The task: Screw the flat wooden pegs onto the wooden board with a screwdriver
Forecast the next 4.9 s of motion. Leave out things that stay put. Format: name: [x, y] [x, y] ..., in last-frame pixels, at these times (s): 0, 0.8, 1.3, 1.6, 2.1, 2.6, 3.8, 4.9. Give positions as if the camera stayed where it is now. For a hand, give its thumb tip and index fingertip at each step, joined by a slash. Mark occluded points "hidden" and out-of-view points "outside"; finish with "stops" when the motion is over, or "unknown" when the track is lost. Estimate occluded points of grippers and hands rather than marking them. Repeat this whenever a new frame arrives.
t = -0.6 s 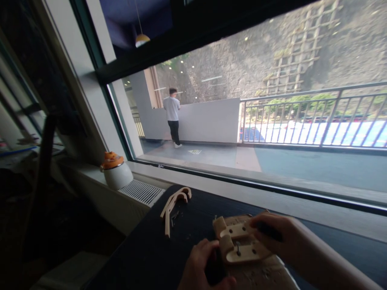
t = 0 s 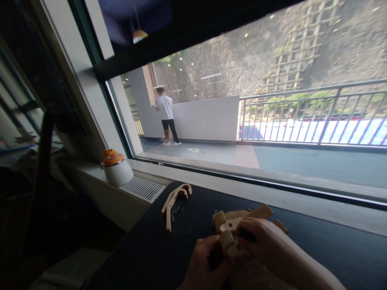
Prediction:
black-handled screwdriver: [247, 235] [247, 237] [245, 242] [244, 242] [244, 242] [243, 240] [268, 229] [263, 212]
wooden board with attached peg: [249, 255] [247, 258] [247, 258] [247, 258] [247, 258] [247, 258] [253, 258] [244, 239]
flat wooden hook peg: [241, 248] [238, 248] [237, 248] [237, 248] [237, 248] [238, 247] [245, 246] [274, 239]
right hand: [243, 236]/[243, 243] [244, 239]/[240, 246] [237, 247]/[232, 252] [235, 249]/[232, 253] [239, 249]/[235, 252] [236, 250]/[234, 254] [255, 230]/[246, 225] [261, 220]/[251, 212]

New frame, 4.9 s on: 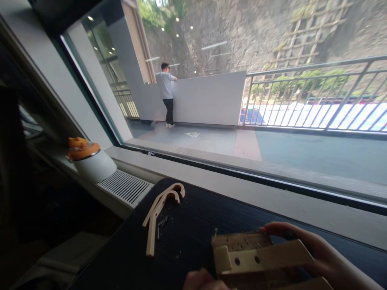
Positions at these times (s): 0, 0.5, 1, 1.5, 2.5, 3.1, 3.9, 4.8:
black-handled screwdriver: [283, 237] [308, 260] outside outside outside outside outside outside
wooden board with attached peg: [254, 272] outside outside outside outside stops
flat wooden hook peg: [302, 286] outside outside outside outside outside outside outside

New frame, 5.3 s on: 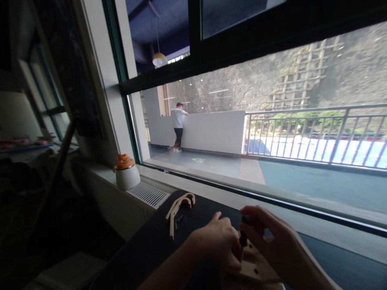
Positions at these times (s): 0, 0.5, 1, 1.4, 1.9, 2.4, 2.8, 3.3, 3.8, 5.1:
left hand: [239, 269]/[236, 265] [237, 275]/[245, 247] [227, 259]/[229, 233] [226, 268]/[226, 238] [231, 270]/[225, 248] [233, 275]/[231, 253] [235, 275]/[230, 254] [235, 276]/[230, 256] [234, 275]/[230, 256] [233, 265]/[231, 253]
right hand: [243, 225]/[240, 219] [244, 227]/[238, 221] [250, 226]/[238, 217] [246, 225]/[235, 214] [245, 228]/[235, 218] [245, 228]/[235, 214] [245, 229]/[235, 215] [242, 229]/[235, 216] [241, 227]/[233, 215] [243, 229]/[231, 215]

